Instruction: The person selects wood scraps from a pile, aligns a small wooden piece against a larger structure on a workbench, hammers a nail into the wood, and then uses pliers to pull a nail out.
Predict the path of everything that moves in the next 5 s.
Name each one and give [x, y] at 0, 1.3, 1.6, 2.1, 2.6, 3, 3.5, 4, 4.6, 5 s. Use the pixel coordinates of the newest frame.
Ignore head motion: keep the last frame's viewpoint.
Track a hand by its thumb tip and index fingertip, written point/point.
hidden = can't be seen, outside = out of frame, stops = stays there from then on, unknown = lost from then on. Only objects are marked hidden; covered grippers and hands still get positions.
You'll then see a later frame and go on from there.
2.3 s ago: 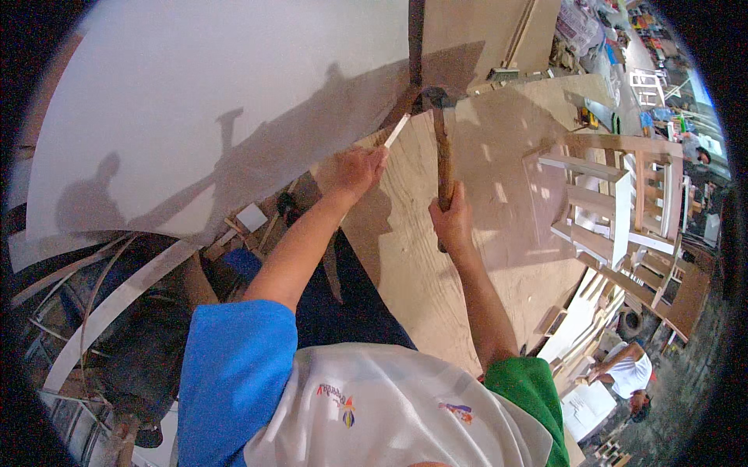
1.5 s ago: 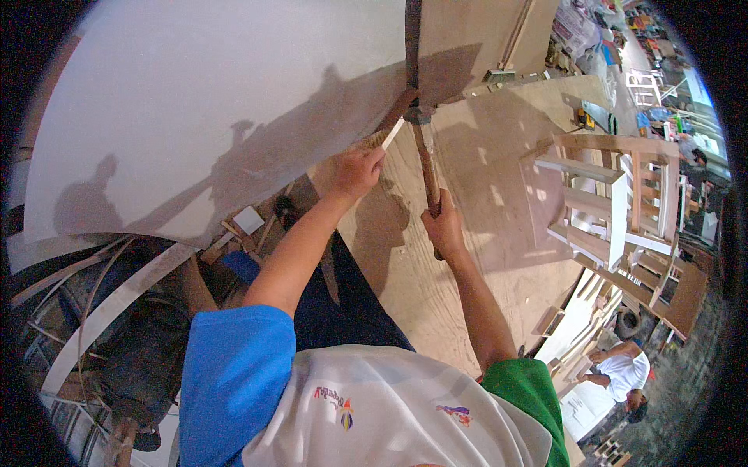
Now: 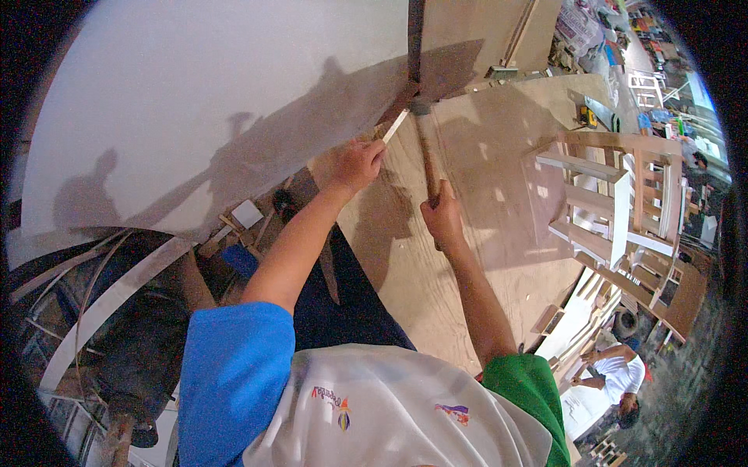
thin wooden strip: [369, 160] [366, 183] [376, 205] [364, 201] [396, 260] [406, 346] [449, 360] [474, 347] [484, 347] [485, 355]
black pliers: hidden hidden hidden hidden hidden [520, 361] [520, 361] [520, 361] [516, 360] [513, 386]
left hand: [385, 155]/[384, 148] [373, 177]/[376, 154] [383, 207]/[390, 184] [387, 209]/[394, 170] [405, 272]/[433, 259] [408, 358]/[418, 348] [463, 365]/[467, 358] [477, 353]/[486, 343] [489, 351]/[492, 338] [494, 356]/[500, 345]
right hand: [429, 202]/[440, 190] [448, 204]/[459, 196] [435, 171]/[435, 163] [438, 185]/[443, 181] [434, 274]/[434, 277] [417, 363]/[412, 360] [447, 386]/[449, 385] [500, 357]/[510, 356] [502, 351]/[511, 349] [493, 373]/[501, 371]

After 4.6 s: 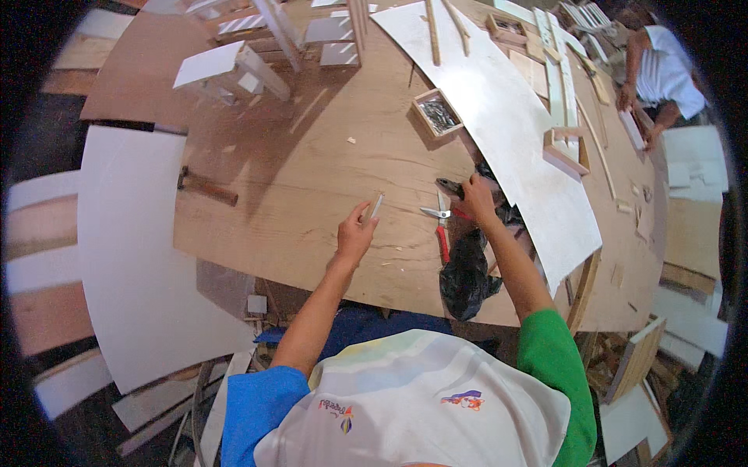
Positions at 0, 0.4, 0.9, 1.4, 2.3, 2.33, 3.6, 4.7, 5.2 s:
thin wooden strip: [365, 222] [354, 227] [339, 229] [346, 250] [343, 244] [343, 244] [330, 245] [254, 219] [334, 212]
black pliers: [456, 189] [409, 220] [385, 240] [388, 242] [386, 244] [385, 244] [384, 233] [389, 259] [390, 224]
left hand: [377, 219]/[369, 205] [368, 218]/[360, 202] [354, 222]/[348, 204] [355, 244]/[352, 229] [355, 240]/[351, 223] [356, 239]/[351, 222] [361, 222]/[352, 219] [286, 187]/[289, 186] [353, 199]/[345, 190]
right hand: [459, 199]/[466, 187] [418, 233]/[427, 220] [410, 225]/[416, 214] [412, 250]/[411, 236] [396, 260]/[407, 251] [396, 260]/[407, 250] [394, 239]/[402, 228] [401, 265]/[397, 259] [398, 239]/[393, 224]

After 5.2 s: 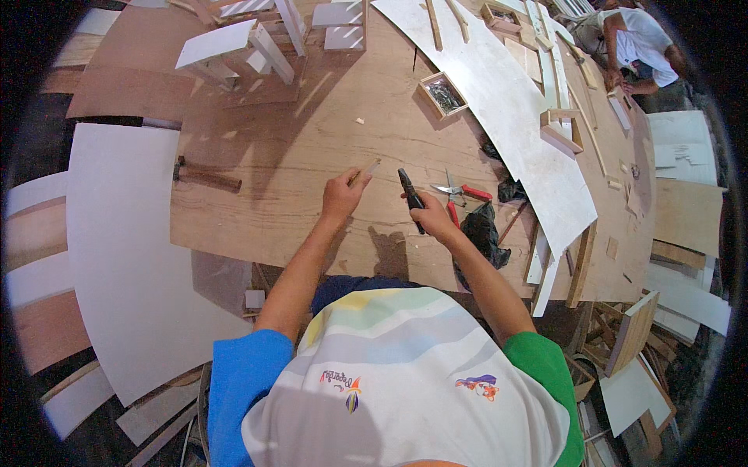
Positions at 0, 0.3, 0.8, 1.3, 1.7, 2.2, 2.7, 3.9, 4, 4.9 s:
thin wooden strip: [348, 189] [349, 197] [351, 198] [349, 200] [349, 203] [342, 205] [342, 193] [349, 162] [347, 161] [346, 174]
black pliers: [411, 197] [411, 202] [409, 204] [408, 205] [407, 208] [406, 208] [404, 209] [408, 198] [403, 207] [424, 207]
left hand: [369, 175]/[359, 168] [377, 181]/[367, 175] [384, 181]/[376, 172] [386, 183]/[379, 173] [387, 185]/[375, 179] [389, 183]/[371, 187] [389, 179]/[372, 182] [390, 164]/[376, 159] [387, 167]/[373, 158] [366, 152]/[358, 158]
right hand: [413, 215]/[406, 201] [417, 220]/[399, 197] [418, 222]/[394, 199] [417, 223]/[394, 202] [401, 216]/[398, 216] [405, 223]/[399, 218] [404, 222]/[394, 214] [417, 214]/[401, 201] [412, 220]/[394, 207] [420, 220]/[411, 207]

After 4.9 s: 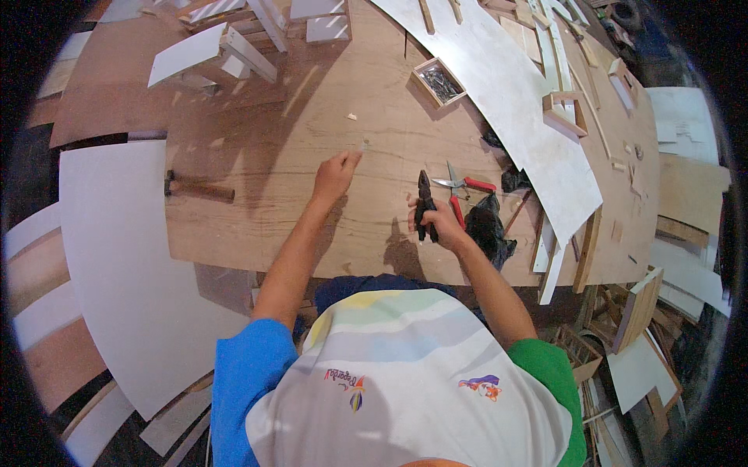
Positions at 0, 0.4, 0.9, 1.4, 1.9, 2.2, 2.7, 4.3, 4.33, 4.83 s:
claw hammer with wooden handle: [199, 189] [199, 189] [199, 189] [199, 189] [199, 189] [199, 189] [199, 189] [194, 180] [191, 183] [182, 198]
thin wooden strip: [341, 177] [361, 196] [368, 198] [360, 213] [394, 196] [394, 203] [314, 241] [185, 227] [183, 228] [178, 214]
black pliers: [425, 204] [419, 189] [420, 199] stops
left hand: [359, 153]/[352, 159] [388, 186]/[379, 168] [395, 193]/[393, 180] [403, 206]/[398, 181] [311, 213]/[304, 202] [329, 230]/[329, 219] [269, 238]/[269, 231] [184, 219]/[180, 214] [184, 219]/[180, 214] [180, 210]/[177, 207]
right hand: [422, 219]/[412, 205] [422, 202]/[425, 183] [410, 185]/[407, 178] [418, 188]/[416, 181] [480, 186]/[477, 176] [476, 186]/[472, 182] [383, 247]/[382, 237] [218, 197]/[219, 184] [215, 199]/[217, 189] [205, 217]/[209, 213]

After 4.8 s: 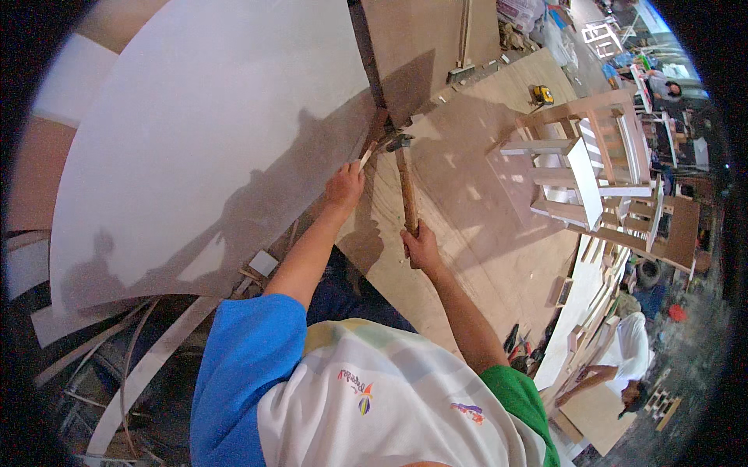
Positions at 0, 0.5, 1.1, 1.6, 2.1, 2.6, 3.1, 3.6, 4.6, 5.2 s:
claw hammer with wooden handle: [408, 193] [400, 180] [409, 183] [408, 180] [418, 166] [414, 176] [415, 168] [410, 170] [414, 179] [422, 173]
right hand: [403, 230]/[409, 231] [403, 220]/[413, 217] [413, 220]/[422, 213] [414, 219]/[422, 213] [423, 210]/[432, 200] [428, 220]/[434, 210] [427, 208]/[436, 201] [428, 211]/[436, 203] [430, 208]/[437, 196] [430, 215]/[436, 200]

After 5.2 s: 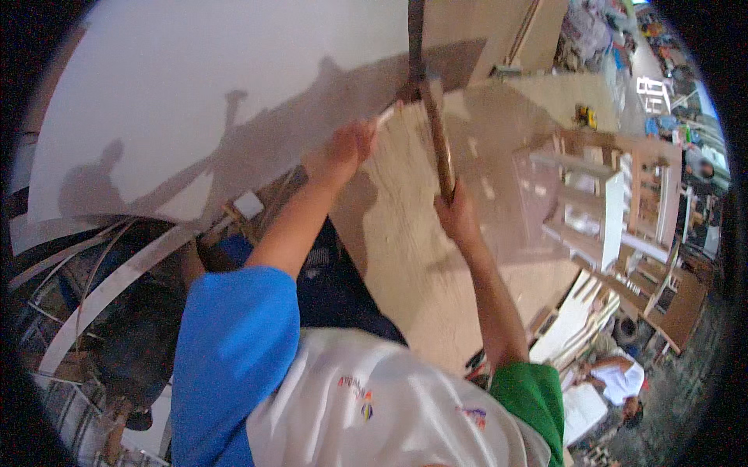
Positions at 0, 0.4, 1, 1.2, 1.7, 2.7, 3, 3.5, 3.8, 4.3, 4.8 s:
claw hammer with wooden handle: [441, 146] [432, 146] [432, 145] [439, 142] [437, 131] [431, 137] [432, 143] [447, 128] [448, 148] [431, 149] [428, 145]

